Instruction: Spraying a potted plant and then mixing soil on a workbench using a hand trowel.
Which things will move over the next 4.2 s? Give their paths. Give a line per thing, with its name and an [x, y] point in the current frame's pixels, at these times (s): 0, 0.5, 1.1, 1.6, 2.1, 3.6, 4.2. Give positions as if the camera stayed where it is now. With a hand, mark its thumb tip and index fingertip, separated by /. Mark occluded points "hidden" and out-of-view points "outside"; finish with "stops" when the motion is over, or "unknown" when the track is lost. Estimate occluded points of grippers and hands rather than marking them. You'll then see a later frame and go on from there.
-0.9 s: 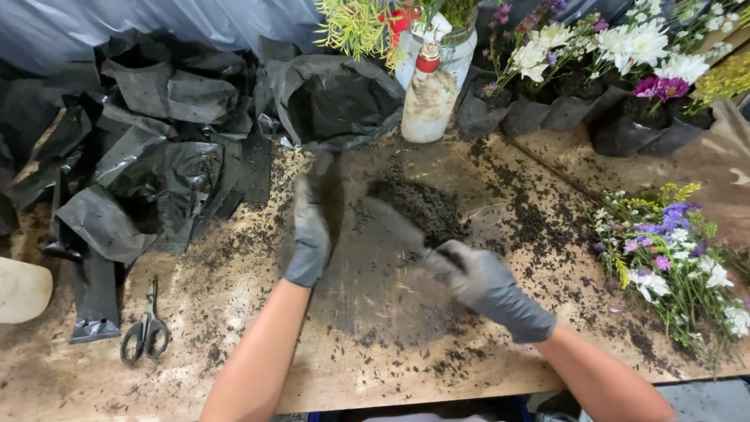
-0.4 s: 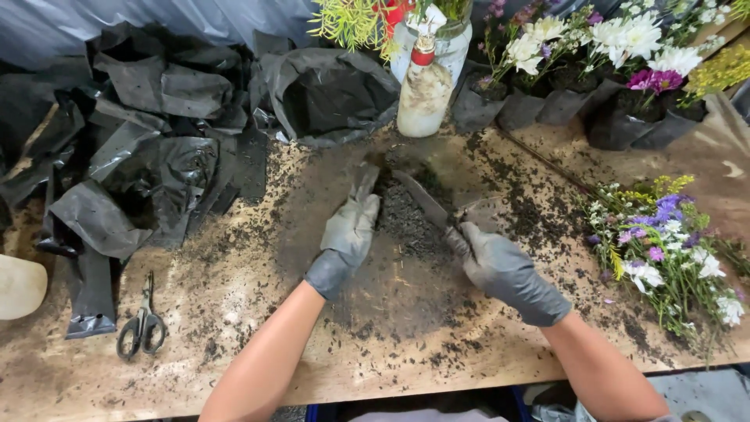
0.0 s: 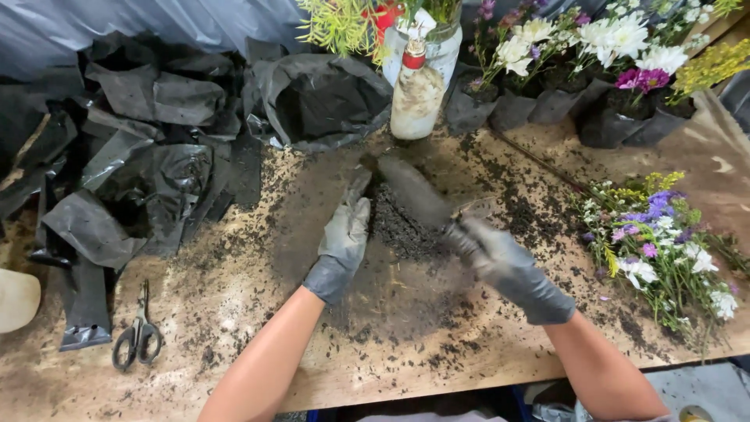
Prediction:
metal hand trowel: [425, 203] [447, 202] [402, 168] [475, 213] [446, 204] [425, 211] [453, 187]
left hand: [371, 200]/[362, 199] [366, 197]/[359, 190] [358, 199]/[351, 193] [376, 195]/[363, 204] [346, 205]/[350, 189] [351, 180]/[355, 161] [383, 201]/[361, 169]
right hand: [445, 245]/[452, 241] [451, 224]/[465, 209] [430, 191]/[431, 171] [492, 266]/[496, 247] [472, 241]/[468, 216] [465, 210]/[471, 236] [485, 205]/[476, 214]

